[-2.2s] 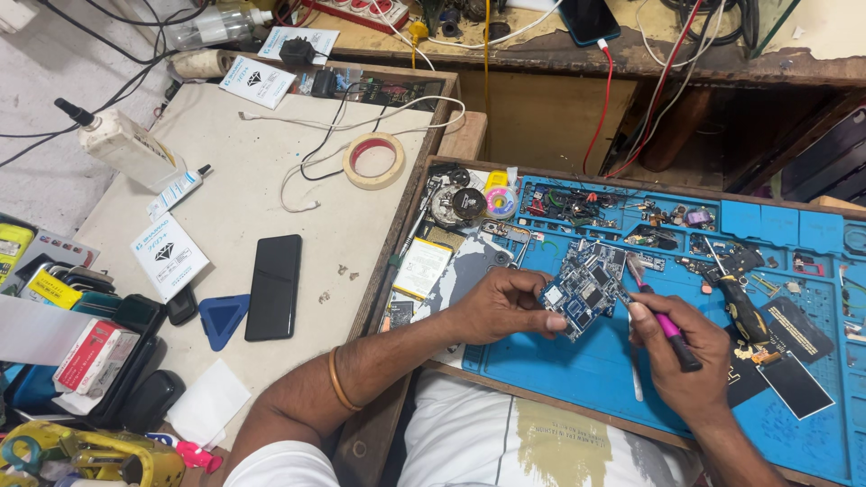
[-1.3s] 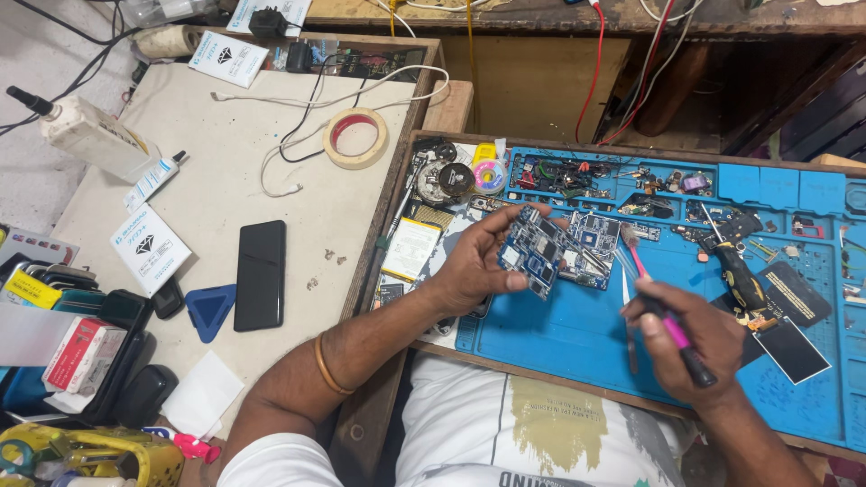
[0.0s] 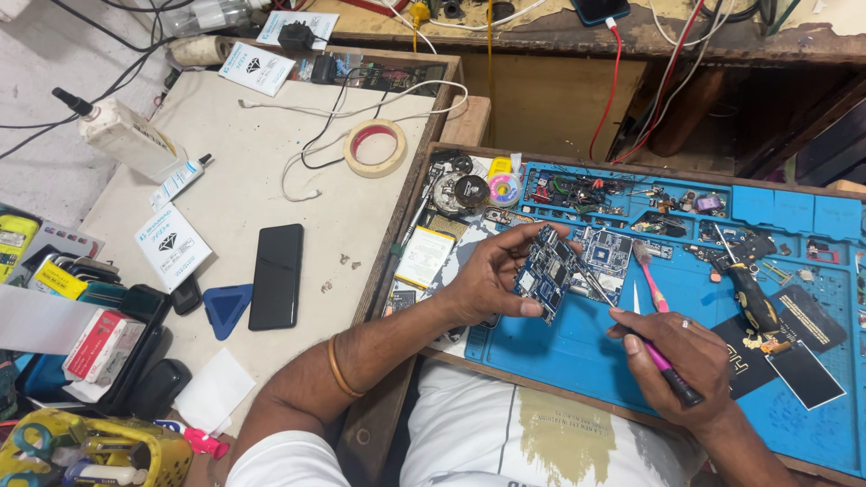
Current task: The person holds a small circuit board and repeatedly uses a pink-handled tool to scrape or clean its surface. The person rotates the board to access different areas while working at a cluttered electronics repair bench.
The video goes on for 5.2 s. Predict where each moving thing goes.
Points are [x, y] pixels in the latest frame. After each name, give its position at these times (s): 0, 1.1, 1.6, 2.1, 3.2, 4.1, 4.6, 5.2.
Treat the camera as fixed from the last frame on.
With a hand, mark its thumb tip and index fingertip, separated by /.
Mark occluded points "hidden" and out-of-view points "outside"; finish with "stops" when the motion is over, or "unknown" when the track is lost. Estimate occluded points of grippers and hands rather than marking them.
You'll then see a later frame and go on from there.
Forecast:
blue circuit board with metal connector: [547, 272] [540, 284] [539, 287] [537, 281] [550, 301] [540, 278] [552, 299] [548, 275]
pink and black handled screwdriver: [651, 352] [650, 352] [645, 354] [643, 352] [690, 348] [646, 352] [631, 360] [639, 351]
left hand: [538, 312]/[563, 230] [509, 250]/[583, 269] [507, 259]/[582, 273] [505, 253]/[579, 265] [522, 333]/[581, 284] [497, 247]/[580, 264] [520, 262]/[593, 297] [521, 269]/[572, 244]
right hand: [632, 338]/[619, 312] [623, 348]/[620, 314] [617, 349]/[614, 315] [619, 346]/[612, 313] [671, 339]/[650, 317] [622, 349]/[620, 315] [607, 354]/[606, 320] [618, 343]/[614, 314]

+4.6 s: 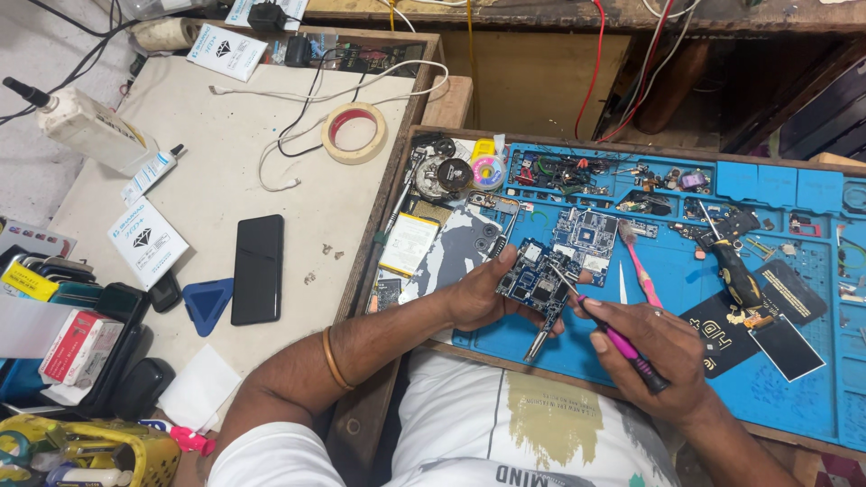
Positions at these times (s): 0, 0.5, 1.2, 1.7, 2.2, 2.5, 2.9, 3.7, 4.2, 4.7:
blue circuit board with metal connector: [539, 281] [534, 257] [552, 248] [579, 229] [577, 232] [574, 229] [576, 244] [580, 248] stops
pink and black handled screwdriver: [618, 341] [626, 332] [622, 306] [666, 297] [659, 297] [653, 294] [650, 320] [612, 327] stops
left hand: [505, 245]/[580, 277] [505, 252]/[559, 224] [516, 242]/[552, 200] [513, 224]/[545, 201] [526, 240]/[544, 202] [524, 236]/[538, 205] [532, 250]/[547, 219] [536, 257]/[552, 225] stops
right hand: [594, 335]/[592, 302] [605, 324]/[601, 295] [598, 301]/[583, 293] [642, 277]/[627, 284] [634, 279]/[617, 285] [628, 282]/[618, 278] [639, 313]/[631, 285] [593, 320]/[592, 287] stops

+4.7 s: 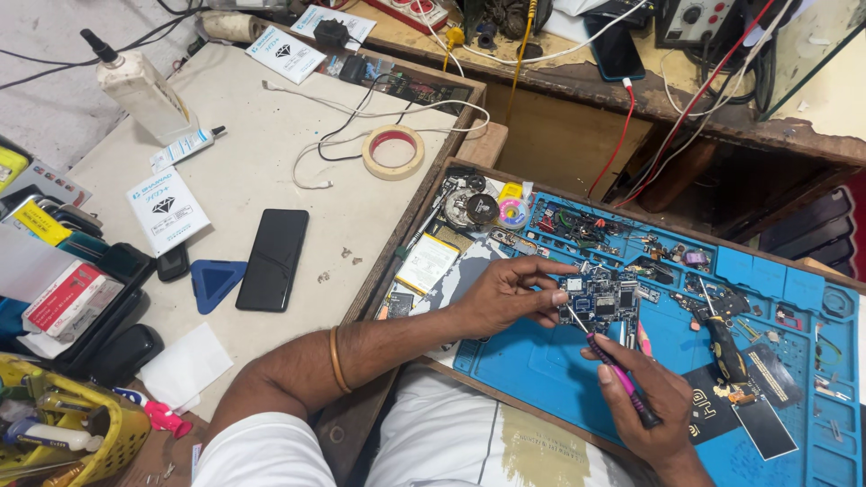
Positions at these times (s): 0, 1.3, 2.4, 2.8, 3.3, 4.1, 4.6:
blue circuit board with metal connector: [601, 299] [594, 280] [601, 294] [595, 282] [603, 300] [601, 303] [590, 280]
pink and black handled screwdriver: [620, 375] [678, 354] [665, 349] [692, 355] [616, 376] [610, 374] [603, 377]
left hand: [557, 298]/[575, 271] [553, 278]/[569, 253] [558, 287]/[578, 261] [555, 284]/[573, 258] [558, 295]/[579, 271] [562, 300]/[581, 274] [551, 275]/[564, 250]
right hand: [601, 368]/[601, 337] [659, 343]/[663, 322] [641, 337]/[647, 316] [674, 346]/[672, 321] [598, 366]/[604, 333] [593, 365]/[598, 334] [588, 372]/[589, 340]

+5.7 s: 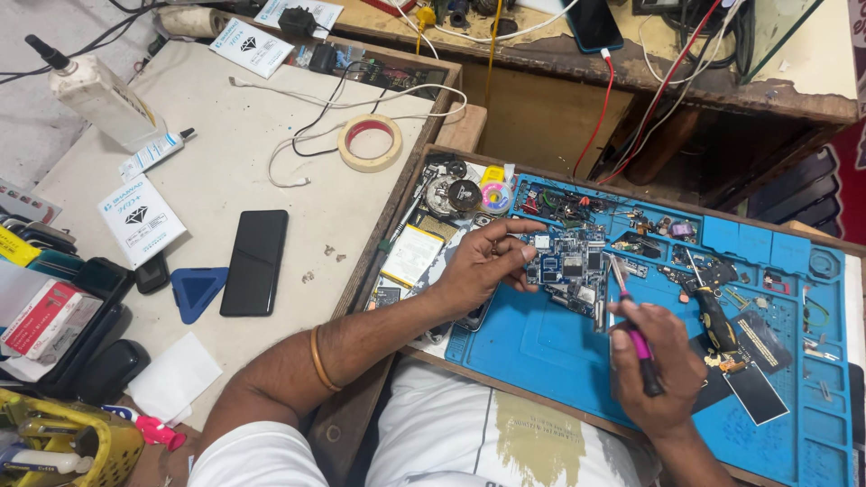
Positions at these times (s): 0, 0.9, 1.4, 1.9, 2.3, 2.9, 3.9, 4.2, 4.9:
pink and black handled screwdriver: [637, 341] [634, 320] [636, 336] [603, 350] [623, 344] [615, 346] [621, 350] [620, 348] [632, 348]
left hand: [528, 253]/[542, 230] [534, 256]/[544, 229] [538, 271]/[533, 223] [538, 276]/[531, 228] [536, 271]/[528, 227] [537, 275]/[544, 236] [538, 268]/[544, 261] [540, 274]/[546, 261] [543, 284]/[551, 275]
right hand: [618, 330]/[629, 302] [613, 319]/[624, 287] [615, 329]/[620, 298] [584, 343]/[582, 314] [601, 335]/[598, 309] [594, 338]/[595, 312] [600, 339]/[602, 314] [599, 338]/[600, 311] [614, 338]/[610, 313]

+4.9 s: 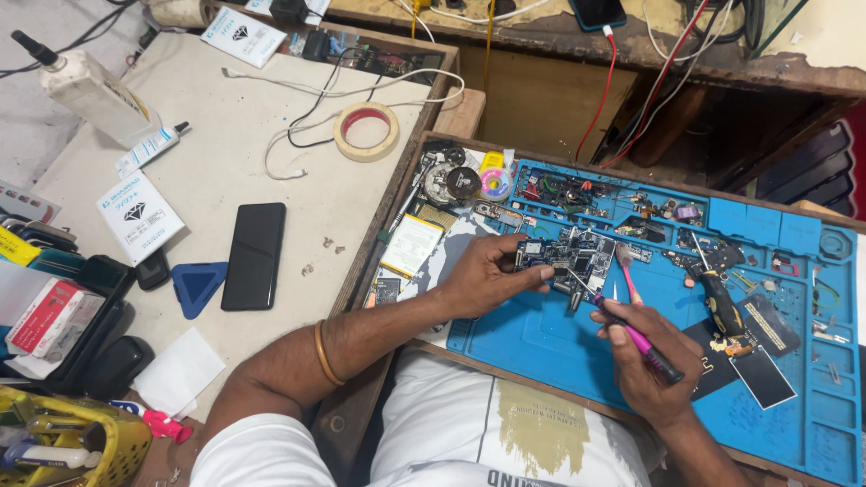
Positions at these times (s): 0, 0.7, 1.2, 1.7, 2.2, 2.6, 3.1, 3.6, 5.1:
blue circuit board with metal connector: [556, 257] [558, 271] [567, 253] [576, 259] stops
pink and black handled screwdriver: [635, 337] [651, 333] [619, 338] [603, 338] [617, 337] [635, 335] [640, 335] [639, 335] [666, 305]
left hand: [543, 273]/[552, 264] [546, 285]/[531, 288] [541, 262]/[554, 252] [547, 271]/[564, 264] [539, 256]/[549, 258] [537, 250]/[546, 249] [536, 251]/[545, 252] stops
right hand: [616, 327]/[612, 302] [629, 317]/[619, 298] [598, 326]/[603, 303] [586, 327]/[589, 303] [596, 331]/[594, 304] [612, 326]/[607, 301] [618, 325]/[613, 300] [618, 325]/[615, 299] [650, 303]/[646, 278]

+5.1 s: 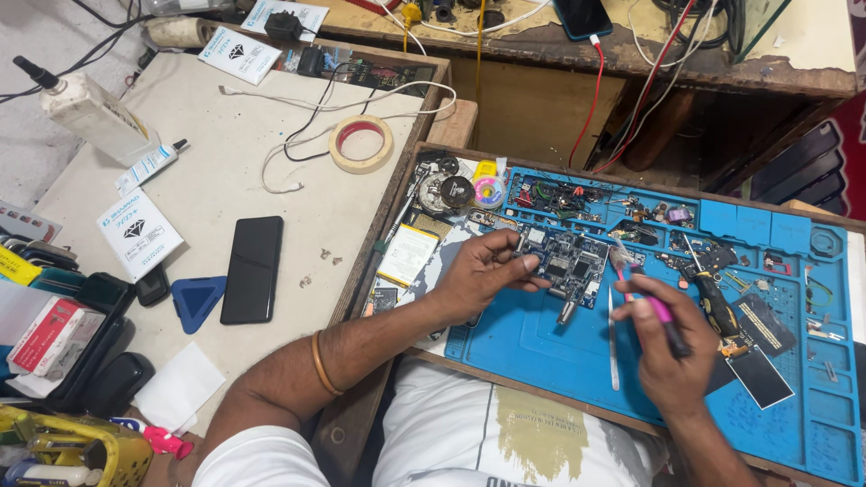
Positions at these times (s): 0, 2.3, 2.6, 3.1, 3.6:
blue circuit board with metal connector: [563, 264] [589, 292] [615, 283] [577, 293] [562, 269]
pink and black handled screwdriver: [658, 307] [627, 332] [651, 328] [626, 324] [623, 328]
left hand: [529, 262]/[535, 261] [596, 32]/outside [560, 222]/[562, 174] [556, 304]/[569, 241] [541, 281]/[548, 233]
right hand: [642, 305]/[637, 280] [598, 320]/[592, 326] [624, 310]/[617, 309] [601, 311]/[591, 312] [597, 318]/[591, 310]

